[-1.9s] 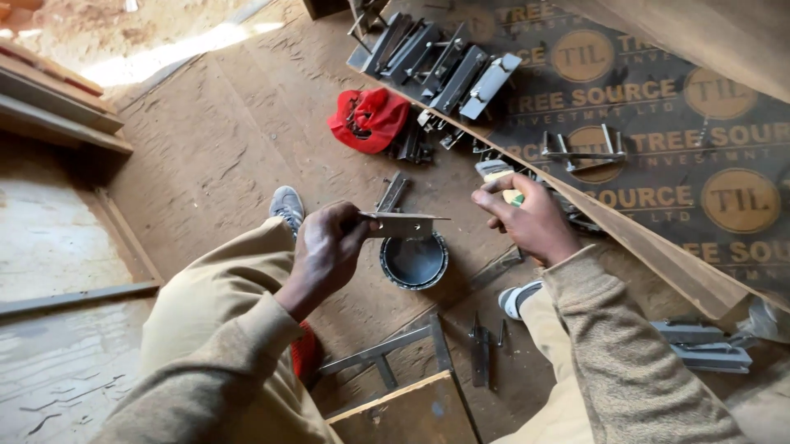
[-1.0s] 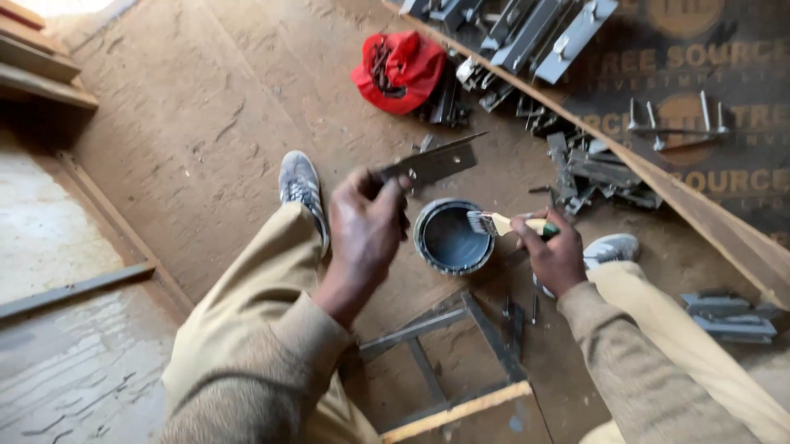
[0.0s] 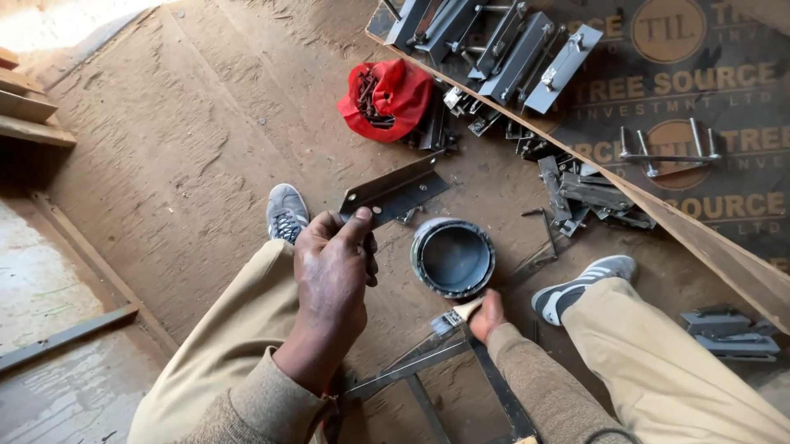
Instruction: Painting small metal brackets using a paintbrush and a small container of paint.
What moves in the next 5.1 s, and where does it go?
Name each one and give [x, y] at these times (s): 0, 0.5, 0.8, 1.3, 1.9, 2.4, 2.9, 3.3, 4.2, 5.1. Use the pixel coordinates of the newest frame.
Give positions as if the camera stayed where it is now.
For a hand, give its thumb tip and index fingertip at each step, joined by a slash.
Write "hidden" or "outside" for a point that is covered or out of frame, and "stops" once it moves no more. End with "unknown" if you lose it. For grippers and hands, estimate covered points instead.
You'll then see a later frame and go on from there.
metal angle bracket with holes: [395, 194] [401, 194] [407, 205] [397, 202] [385, 191] [387, 187] [386, 180] [390, 180] [477, 188] [481, 190]
paintbrush with green-tipped handle: [462, 313] [474, 259] [565, 232] [468, 209] [467, 204] [468, 217] [474, 225] [488, 216] [556, 216] [572, 203]
small round can of gray paint: [452, 258] [458, 204] stops
left hand: [365, 208]/[367, 228] [371, 214]/[372, 233] [373, 206]/[380, 226] [350, 195]/[363, 230] [352, 195]/[364, 223] [357, 193]/[368, 221] [362, 191]/[374, 221] [365, 187]/[376, 218] [441, 180]/[454, 191] [439, 181]/[450, 201]
right hand: [485, 278]/[470, 275] [494, 228]/[476, 225] [592, 225]/[563, 227] [469, 209]/[477, 208] [464, 205]/[471, 203] [466, 224]/[473, 221] [471, 231]/[479, 230] [491, 214]/[499, 216] [604, 198]/[583, 212] [613, 189]/[598, 202]

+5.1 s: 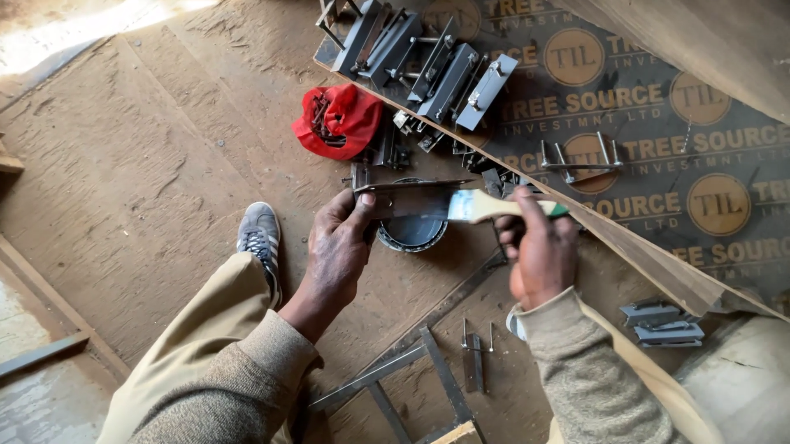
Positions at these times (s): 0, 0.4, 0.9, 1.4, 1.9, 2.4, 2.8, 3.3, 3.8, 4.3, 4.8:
metal angle bracket with holes: [411, 199] [408, 200] [402, 198] [398, 193] [394, 193] [394, 192] [391, 195] [405, 214] [410, 213] [407, 209] [405, 200]
paintbrush with green-tipped handle: [491, 207] [465, 212] [478, 212] [512, 208] [510, 209] [465, 242] [496, 209] [440, 214] [447, 213] [441, 212] [463, 206]
left hand: [373, 192]/[385, 210] [374, 192]/[386, 207] [361, 193]/[367, 216] [353, 193]/[361, 213] [350, 192]/[359, 214] [350, 193]/[358, 215] [355, 200]/[364, 219] [376, 207]/[381, 231] [380, 209]/[386, 229] [380, 206]/[385, 228] [383, 204]/[381, 226]
right hand: [522, 193]/[513, 205] [503, 196]/[493, 207] [516, 198]/[503, 206] [546, 193]/[534, 203] [546, 195]/[539, 205] [488, 231]/[481, 250] [528, 206]/[513, 211] [465, 228]/[458, 215] [466, 225]/[466, 219] [466, 226]/[462, 216] [482, 218]/[480, 208]

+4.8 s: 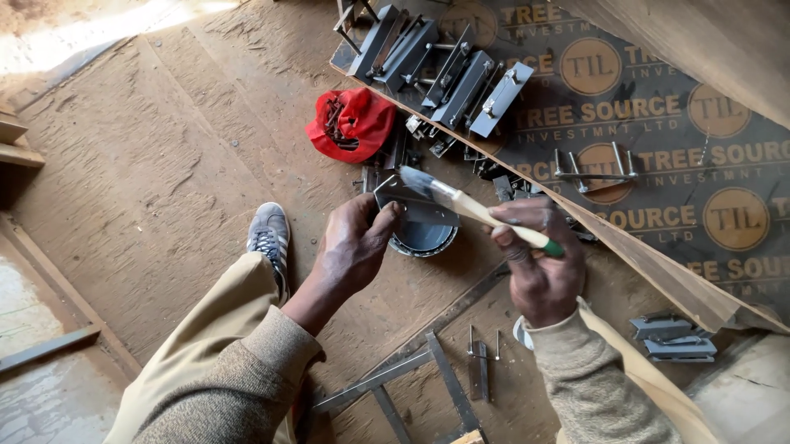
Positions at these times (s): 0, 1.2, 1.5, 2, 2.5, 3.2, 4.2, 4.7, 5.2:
metal angle bracket with holes: [417, 203] [434, 187] [427, 183] [420, 183] [413, 176] [419, 201] [422, 206] [423, 214] [410, 201]
paintbrush with green-tipped handle: [476, 211] [433, 202] [513, 190] [427, 214] [510, 189] [486, 176] [502, 185] [464, 212] [485, 214]
left hand: [395, 207]/[392, 228] [395, 199]/[403, 216] [390, 194]/[396, 211] [386, 198]/[392, 214] [378, 191]/[382, 206] [388, 205]/[393, 221] [390, 209]/[397, 224] [391, 210]/[398, 226] [380, 204]/[384, 217]
right hand: [496, 224]/[494, 214] [450, 222]/[450, 211] [525, 199]/[522, 197] [433, 230]/[434, 224] [509, 199]/[511, 197] [525, 178]/[507, 170] [509, 198]/[509, 185] [466, 219]/[466, 207] [489, 222]/[487, 213]

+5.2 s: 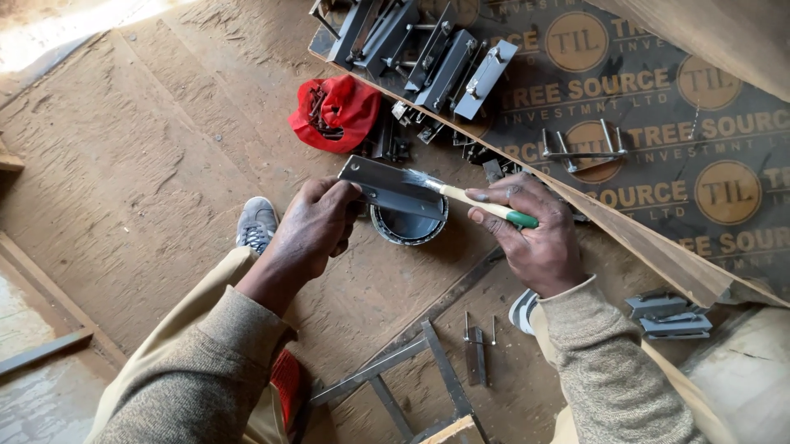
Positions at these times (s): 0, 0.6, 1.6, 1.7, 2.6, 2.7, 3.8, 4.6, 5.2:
metal angle bracket with holes: [393, 187] [385, 176] [381, 181] [382, 182] [391, 184] [388, 182] [348, 158] [371, 195] [374, 192]
paintbrush with green-tipped handle: [468, 197] [461, 187] [471, 196] [470, 197] [475, 197] [471, 199] [420, 216] [491, 194] [489, 202]
left hand: [361, 192]/[367, 205] [352, 186]/[358, 202] [333, 168]/[348, 198] [333, 171]/[351, 201] [346, 191]/[354, 213] [347, 187]/[359, 209] [330, 171]/[336, 197] [334, 195]/[347, 213] [338, 192]/[346, 208]
right hand: [472, 206]/[471, 197] [474, 196]/[475, 184] [486, 191]/[478, 187] [484, 193]/[477, 189] [489, 195]/[482, 190] [486, 197]/[479, 192] [418, 218]/[422, 212] [524, 195]/[524, 193] [502, 197]/[505, 198]

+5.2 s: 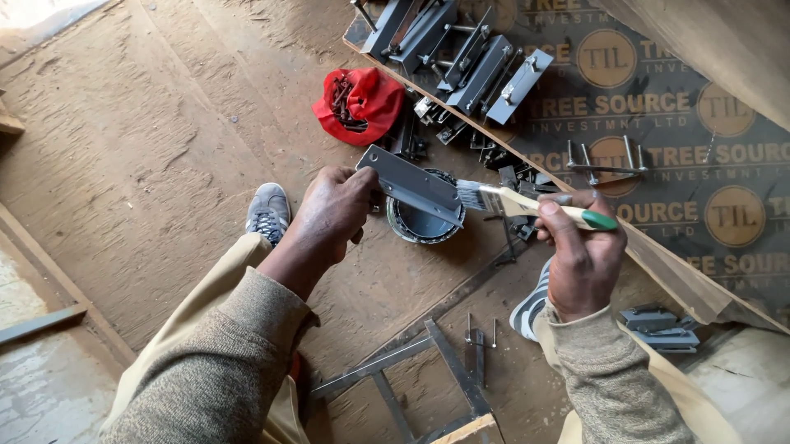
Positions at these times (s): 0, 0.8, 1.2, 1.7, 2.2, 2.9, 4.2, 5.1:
metal angle bracket with holes: [412, 186] [433, 212] [433, 213] [429, 209] [425, 204] [424, 194] [412, 162] [413, 163]
paintbrush with green-tipped handle: [528, 206] [480, 184] [477, 188] [473, 190] [481, 198] [492, 202] [546, 188] [548, 181]
left hand: [378, 184]/[383, 200] [397, 200]/[404, 217] [395, 200]/[403, 217] [393, 198]/[400, 216] [387, 196]/[395, 209] [393, 188]/[400, 200] [369, 167]/[370, 180] [373, 168]/[376, 183]
right hand: [543, 201]/[544, 203] [492, 186]/[491, 184] [489, 189]/[489, 186] [481, 193]/[484, 190] [482, 199]/[485, 201] [500, 196]/[501, 196] [553, 194]/[554, 188] [557, 185]/[554, 182]

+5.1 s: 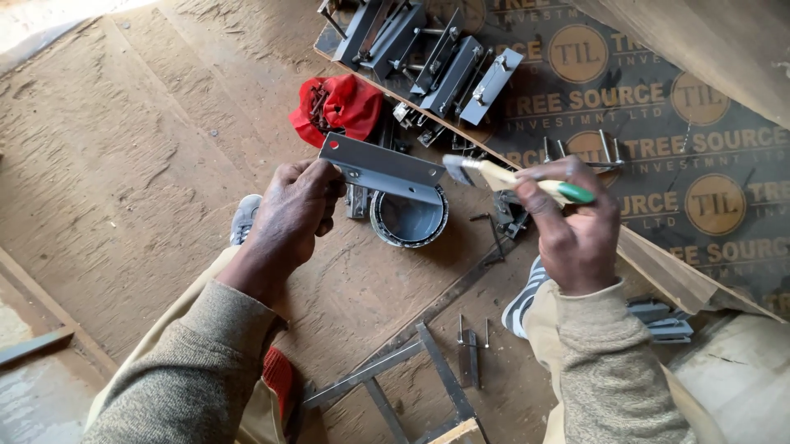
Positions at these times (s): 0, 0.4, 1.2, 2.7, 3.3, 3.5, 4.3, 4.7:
metal angle bracket with holes: [381, 168] [384, 165] [377, 152] [407, 208] [404, 201] [402, 197] [404, 176] [411, 163]
paintbrush with green-tipped handle: [513, 179] [525, 172] [518, 174] [430, 190] [466, 184] [441, 199] [473, 192] [525, 191]
left hand: [341, 174]/[345, 190] [338, 172]/[339, 186] [331, 168]/[333, 177] [379, 191]/[381, 210] [382, 195]/[376, 214] [377, 187]/[376, 207] [384, 171]/[387, 191] [374, 169]/[382, 187]
right hand: [522, 182]/[519, 179] [530, 173]/[531, 173] [524, 182]/[528, 179] [442, 196]/[443, 193] [472, 189]/[470, 182] [450, 205]/[449, 202] [500, 181]/[489, 187] [539, 178]/[531, 182]

